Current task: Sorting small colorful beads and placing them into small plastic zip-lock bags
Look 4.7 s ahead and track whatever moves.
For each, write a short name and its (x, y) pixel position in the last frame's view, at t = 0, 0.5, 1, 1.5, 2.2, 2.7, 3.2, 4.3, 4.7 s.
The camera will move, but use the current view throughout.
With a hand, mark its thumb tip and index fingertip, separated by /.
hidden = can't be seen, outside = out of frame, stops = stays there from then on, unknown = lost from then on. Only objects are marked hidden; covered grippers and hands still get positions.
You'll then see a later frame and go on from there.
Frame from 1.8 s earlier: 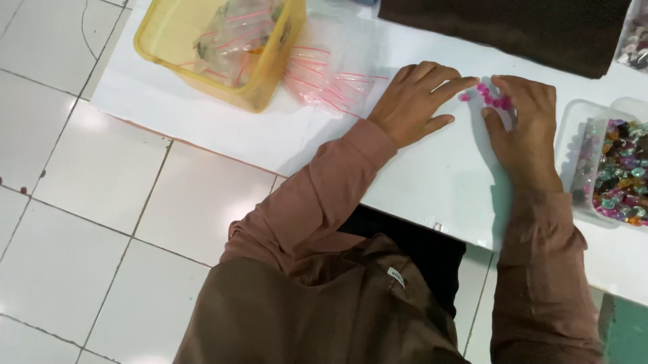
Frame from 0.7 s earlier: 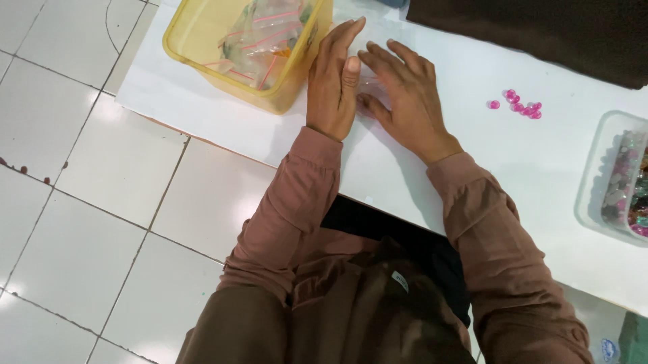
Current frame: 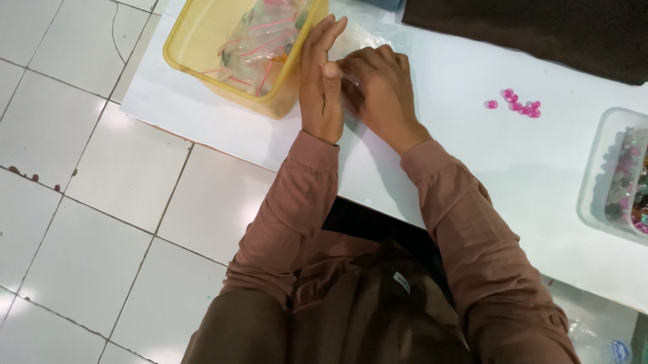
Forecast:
small clear zip-lock bag: (349, 69) (440, 21) (529, 59) (513, 79) (490, 87) (489, 83) (485, 65) (496, 92) (492, 80)
bunch of pink beads: (520, 105) (520, 105) (520, 105) (520, 105) (520, 105) (520, 105) (520, 105) (546, 91) (529, 101)
left hand: (327, 68)/(342, 23) (386, 68)/(369, 20) (525, 68)/(520, 72) (512, 81)/(499, 78) (483, 97)/(499, 73) (499, 97)/(515, 61) (502, 78)/(510, 45) (513, 111)/(519, 80) (511, 96)/(515, 63)
right hand: (345, 79)/(340, 70) (454, 37)/(444, 29) (548, 70)/(553, 53) (521, 83)/(529, 82) (499, 94)/(502, 85) (496, 94)/(502, 75) (537, 83)/(540, 62) (539, 86)/(541, 77) (521, 112)/(523, 89)

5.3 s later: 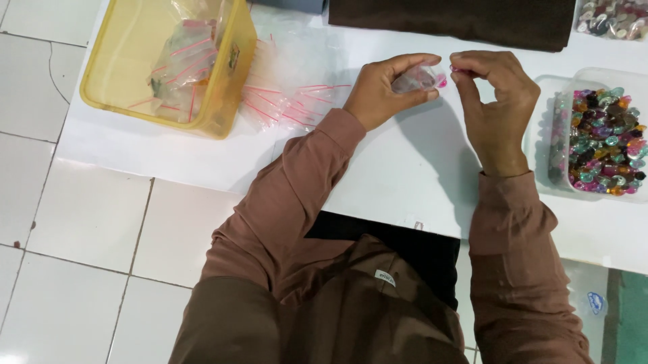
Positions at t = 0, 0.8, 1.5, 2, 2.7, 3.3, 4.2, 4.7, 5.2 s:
small clear zip-lock bag: (417, 78) (399, 62) (418, 83) (416, 89) (424, 88) (439, 68) (430, 84) (423, 88) (423, 89)
bunch of pink beads: (440, 81) (395, 86) (410, 89) (411, 93) (417, 90) (422, 88) (425, 101) (418, 103) (417, 102)
left hand: (436, 95)/(437, 60) (412, 49)/(430, 35) (440, 97)/(443, 68) (440, 104)/(443, 71) (438, 99)/(457, 83) (438, 100)/(443, 80) (433, 73)/(436, 62) (428, 67)/(427, 70) (430, 71)/(425, 75)
right hand: (455, 67)/(454, 63) (428, 93)/(417, 86) (447, 68)/(445, 71) (439, 76)/(431, 79) (434, 79)/(440, 63) (458, 65)/(461, 63) (455, 67)/(451, 71) (445, 73)/(441, 78) (443, 73)/(439, 80)

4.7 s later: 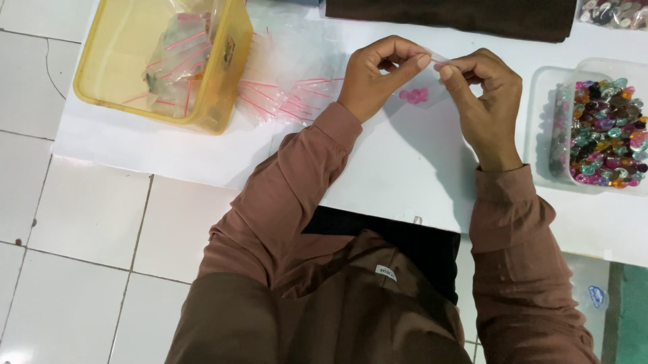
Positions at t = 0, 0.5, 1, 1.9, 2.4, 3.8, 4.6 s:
small clear zip-lock bag: (421, 81) (421, 82) (424, 83) (423, 79) (429, 77) (422, 67) (422, 92)
bunch of pink beads: (414, 95) (414, 94) (417, 94) (415, 90) (421, 93) (430, 65) (433, 75)
left hand: (426, 59)/(425, 62) (428, 63)/(423, 67) (428, 62)/(425, 70) (427, 61)/(421, 65) (422, 53)/(421, 56) (403, 34)/(415, 30) (423, 69)/(430, 38)
right hand: (444, 65)/(440, 71) (442, 65)/(438, 72) (443, 66)/(441, 73) (452, 60)/(453, 66) (459, 57)/(460, 66) (442, 68)/(437, 74) (448, 64)/(446, 71)

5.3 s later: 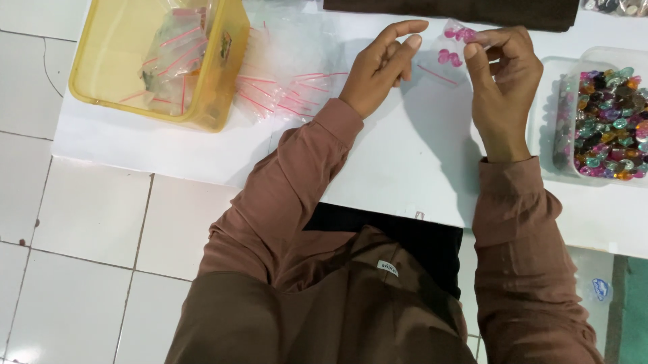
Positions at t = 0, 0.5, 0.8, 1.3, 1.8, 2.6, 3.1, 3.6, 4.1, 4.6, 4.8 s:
small clear zip-lock bag: (448, 56) (442, 45) (446, 52) (459, 53) (437, 58) (443, 62) (435, 53) (441, 56) (446, 55) (435, 56) (439, 69)
bunch of pink beads: (455, 45) (436, 49) (438, 60) (440, 75) (426, 53) (433, 60) (425, 56) (438, 68) (435, 71) (411, 80) (409, 89)
left hand: (416, 42)/(427, 29) (422, 60)/(417, 7) (430, 65)/(431, 17) (434, 92)/(442, 37) (414, 37)/(409, 5) (427, 53)/(437, 33) (422, 50)/(423, 35) (432, 67)/(428, 63) (429, 60)/(431, 61) (419, 55)/(423, 50) (412, 73)/(422, 65)
right hand: (470, 40)/(471, 44) (476, 47)/(475, 33) (455, 53)/(486, 16) (465, 50)/(499, 12) (445, 64)/(460, 43) (439, 69)/(447, 53) (429, 76)/(442, 72) (466, 48)/(464, 45) (476, 39)/(470, 42) (431, 71)/(436, 62) (424, 84)/(425, 81)

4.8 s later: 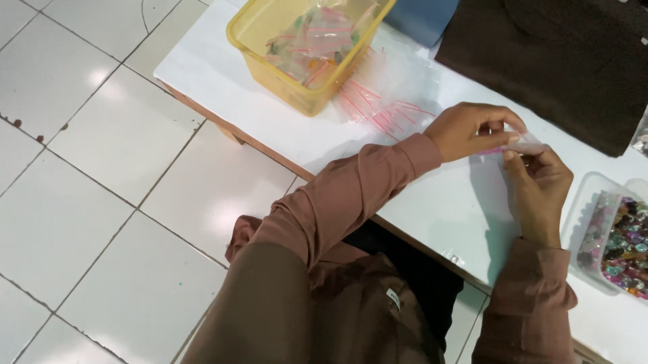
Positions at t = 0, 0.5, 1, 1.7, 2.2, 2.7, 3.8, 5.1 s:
small clear zip-lock bag: (509, 146) (427, 136) (323, 50) (315, 4) (315, 4) hidden hidden hidden
bunch of pink beads: (493, 151) hidden hidden (366, 24) stops
left hand: (513, 138)/(521, 136) (413, 132)/(428, 128) (330, 45)/(328, 26) (544, 241)/(605, 219) (554, 274)/(620, 269) (562, 265)/(613, 273) (568, 261)/(613, 272) (559, 260)/(614, 274)
right hand: (509, 152)/(512, 149) (428, 133)/(434, 130) (394, 76)/(394, 44) (645, 221)/outside outside (644, 247)/outside outside outside

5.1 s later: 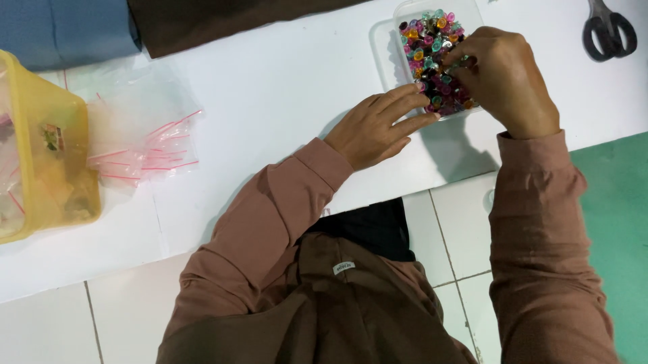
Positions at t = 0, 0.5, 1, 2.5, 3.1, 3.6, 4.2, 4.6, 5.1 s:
bunch of teal beads: (461, 63) (421, 65) (378, 67) (320, 92) stops
bunch of teal beads: hidden hidden hidden hidden hidden hidden (419, 35) (334, 87) (336, 88)
left hand: (405, 131)/(435, 116) (406, 132)/(434, 116) (351, 57)/(350, 22) (420, 151)/(435, 134) (417, 151)/(433, 135) (416, 150)/(435, 134) (403, 146)/(416, 124) (347, 136)/(331, 44) (401, 163)/(421, 103)
right hand: (462, 69)/(448, 60) (444, 52)/(424, 44) (368, 71)/(361, 62) (442, 46)/(424, 33) (441, 55)/(425, 49) (445, 50)/(425, 45) (415, 41)/(407, 33) (336, 90)/(319, 86) (438, 23)/(411, 16)

